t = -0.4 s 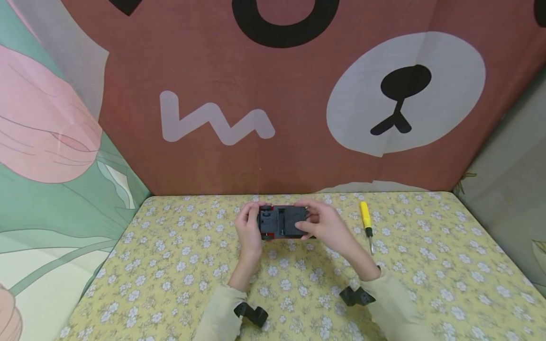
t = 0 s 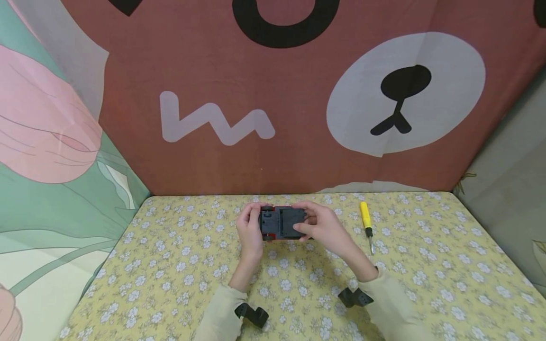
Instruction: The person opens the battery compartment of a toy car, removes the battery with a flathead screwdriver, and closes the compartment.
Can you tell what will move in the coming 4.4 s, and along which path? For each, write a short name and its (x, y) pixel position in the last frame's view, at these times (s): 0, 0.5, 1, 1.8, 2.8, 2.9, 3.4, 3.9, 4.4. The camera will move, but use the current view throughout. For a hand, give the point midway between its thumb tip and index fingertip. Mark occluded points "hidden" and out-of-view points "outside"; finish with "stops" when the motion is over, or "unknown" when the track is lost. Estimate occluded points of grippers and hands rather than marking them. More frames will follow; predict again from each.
right hand: (294, 217) (293, 218) (295, 219) (297, 212) (305, 210) stops

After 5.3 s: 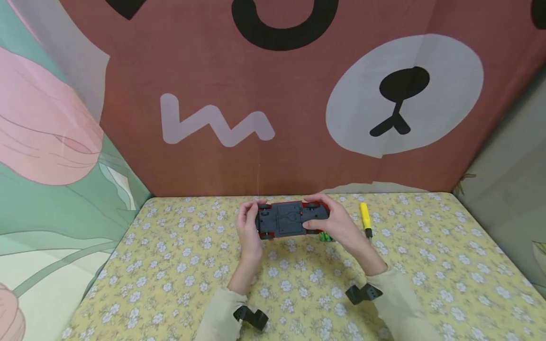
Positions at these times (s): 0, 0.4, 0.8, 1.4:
left hand: (260, 203) (253, 205) (275, 214) (280, 213)
right hand: (306, 211) (305, 215) (307, 220) (313, 201)

